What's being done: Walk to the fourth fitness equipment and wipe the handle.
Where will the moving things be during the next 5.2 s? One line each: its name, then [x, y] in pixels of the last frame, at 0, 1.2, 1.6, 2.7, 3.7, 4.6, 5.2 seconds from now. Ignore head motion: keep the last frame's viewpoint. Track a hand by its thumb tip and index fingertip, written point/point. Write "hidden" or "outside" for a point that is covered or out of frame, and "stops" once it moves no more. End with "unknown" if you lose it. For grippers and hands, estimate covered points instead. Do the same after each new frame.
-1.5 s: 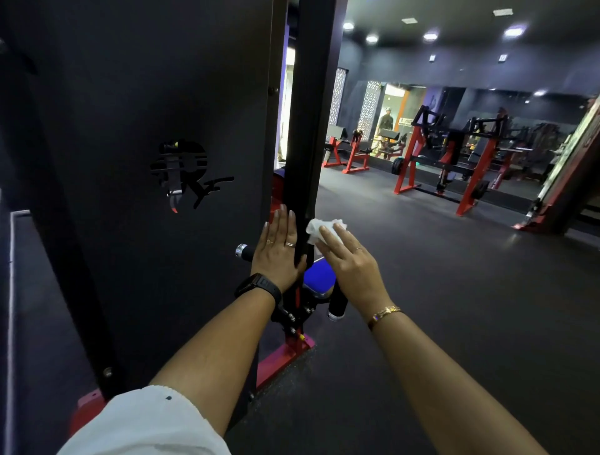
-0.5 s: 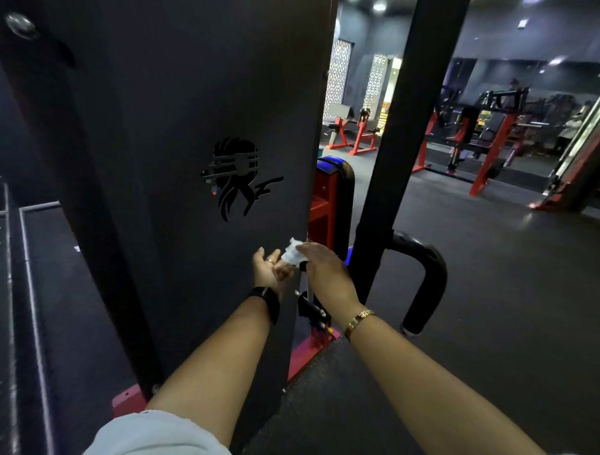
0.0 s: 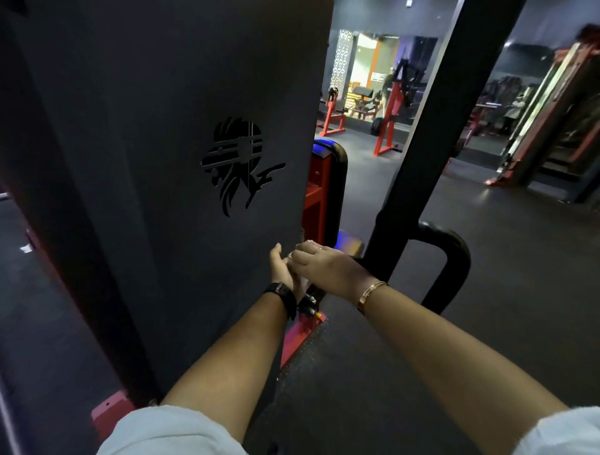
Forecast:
white cleaning wipe: [298, 250] [326, 246] [321, 258] [337, 251] [329, 285] [327, 266] [326, 251]
left hand: [282, 243]/[310, 249] [314, 232]/[328, 235] [317, 234]/[330, 242] [325, 245]/[332, 235] [330, 274]/[338, 240] [327, 270]/[336, 237] [290, 230]/[307, 226]
right hand: [308, 262]/[300, 265] [333, 272]/[337, 253] [341, 271]/[340, 242] [336, 282]/[332, 254] [327, 287]/[333, 270] [313, 267]/[306, 255] [329, 274]/[331, 244]

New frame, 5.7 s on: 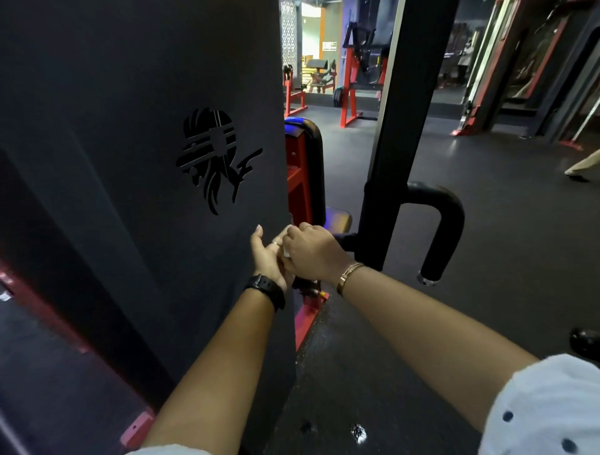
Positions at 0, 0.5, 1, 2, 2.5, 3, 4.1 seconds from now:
white cleaning wipe: [287, 250] hidden hidden [342, 236] [331, 231] hidden [302, 241]
left hand: [261, 226]/[295, 228] [273, 222]/[302, 223] [322, 228]/[326, 212] [323, 230]/[320, 206] [312, 221]/[312, 200] [274, 221]/[297, 208] [269, 221]/[296, 213]
right hand: [286, 252]/[295, 251] [302, 246]/[296, 243] [324, 247]/[332, 231] [343, 271]/[337, 236] [328, 264]/[321, 236] [315, 253]/[311, 229] [311, 247]/[306, 239]

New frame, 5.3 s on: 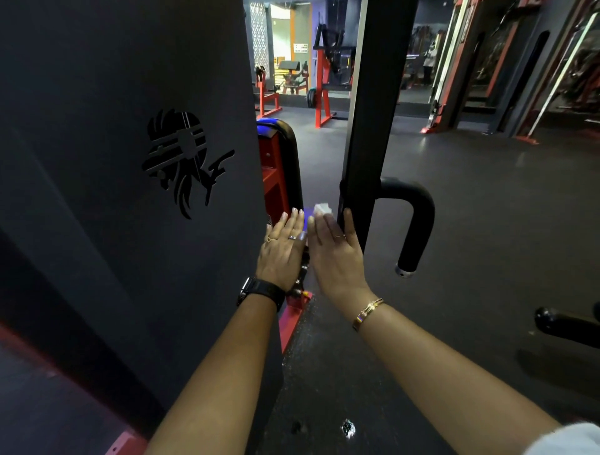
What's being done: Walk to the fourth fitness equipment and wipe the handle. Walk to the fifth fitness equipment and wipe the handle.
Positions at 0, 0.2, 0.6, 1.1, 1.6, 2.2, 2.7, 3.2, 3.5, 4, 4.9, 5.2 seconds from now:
white cleaning wipe: [322, 211] [323, 238] [294, 231] [285, 241] [277, 250] [277, 242] [276, 271] [296, 301] [334, 321] [424, 360] outside outside
left hand: [299, 233]/[300, 209] [295, 225]/[298, 209] [245, 230]/[268, 222] [223, 254]/[261, 244] [236, 256]/[276, 243] [236, 254]/[276, 241] [240, 243]/[273, 234] [269, 286]/[297, 288] [325, 311]/[329, 316] [412, 350]/[412, 353] [595, 383]/outside outside
right hand: [315, 247]/[315, 224] [320, 274]/[312, 246] [312, 240]/[306, 236] [266, 262]/[271, 258] [282, 252]/[291, 261] [286, 248]/[290, 257] [279, 277]/[270, 273] [299, 300]/[294, 290] [334, 321]/[330, 311] [438, 365]/[433, 357] outside outside

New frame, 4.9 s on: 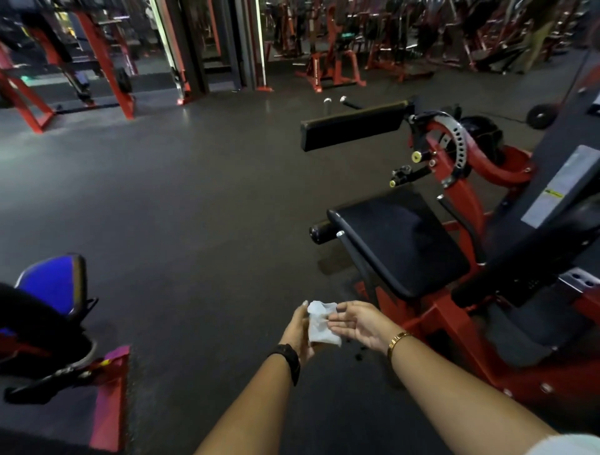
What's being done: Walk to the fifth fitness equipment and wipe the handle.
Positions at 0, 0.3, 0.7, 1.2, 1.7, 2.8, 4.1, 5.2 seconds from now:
white cleaning wipe: [323, 323] [352, 306] [360, 283] [352, 235] [355, 228] [334, 233] [343, 235] [365, 271]
left hand: [311, 306]/[329, 313] [350, 308]/[354, 308] [355, 284]/[358, 282] [346, 236]/[351, 231] [349, 230]/[351, 225] [323, 226]/[336, 236] [342, 234]/[340, 230] [343, 252]/[355, 238]
right hand: [342, 316]/[336, 312] [369, 302]/[366, 294] [367, 278]/[366, 275] [354, 238]/[353, 232] [362, 218]/[355, 224] [339, 235]/[335, 236] [355, 252]/[345, 240] [379, 287]/[364, 271]

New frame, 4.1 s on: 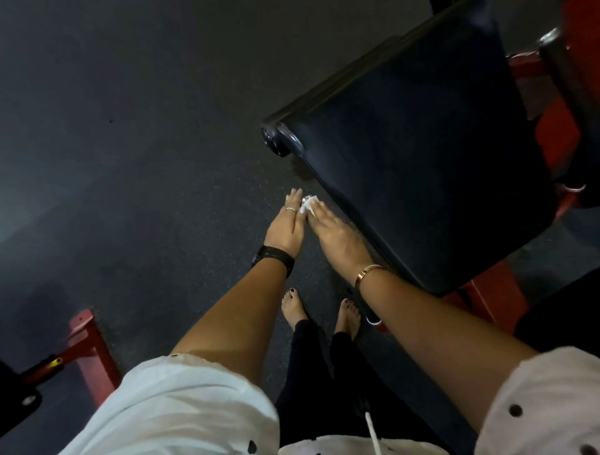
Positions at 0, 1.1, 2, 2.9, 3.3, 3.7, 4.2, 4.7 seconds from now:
white cleaning wipe: [309, 205] [353, 277] [341, 260] [355, 286] [389, 302] [381, 323] [370, 299] [370, 326]
left hand: [305, 208]/[301, 191] [311, 249]/[334, 218] [315, 258]/[336, 227] [355, 272]/[366, 248] [370, 286]/[385, 264] [372, 286]/[385, 265] [376, 291]/[385, 272] [374, 287]/[387, 272]
right hand: [334, 240]/[313, 216] [378, 308]/[353, 282] [362, 298]/[346, 272] [361, 295]/[360, 271] [392, 319]/[400, 299] [378, 336]/[383, 315] [365, 308]/[378, 290] [377, 325]/[381, 320]

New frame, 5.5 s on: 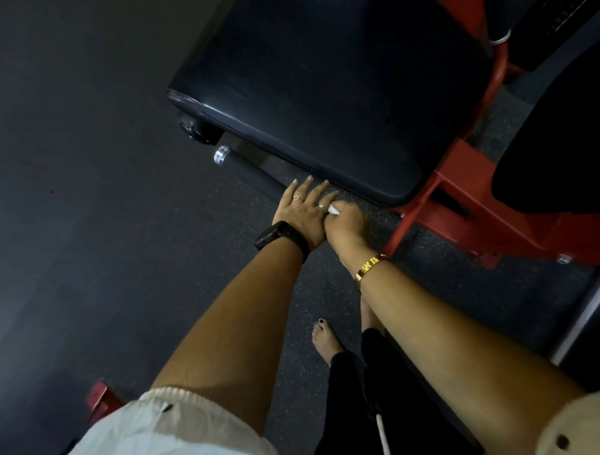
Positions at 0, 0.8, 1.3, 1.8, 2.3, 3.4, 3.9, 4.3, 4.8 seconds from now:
white cleaning wipe: [334, 210] [325, 210] [273, 185] [203, 154] [215, 183] [276, 157] [253, 170] [287, 185] [257, 200]
left hand: [334, 214]/[337, 184] [301, 199]/[297, 173] [220, 161]/[216, 157] [189, 166]/[224, 153] [178, 173]/[228, 157] [198, 188]/[244, 170] [192, 194]/[223, 177] [199, 178]/[237, 166] [192, 181]/[234, 170]
right hand: [335, 209]/[331, 207] [324, 212]/[318, 211] [277, 181]/[269, 170] [203, 148]/[204, 151] [235, 178]/[217, 174] [282, 155]/[277, 157] [254, 164]/[245, 178] [290, 178]/[292, 195] [272, 199]/[266, 200]

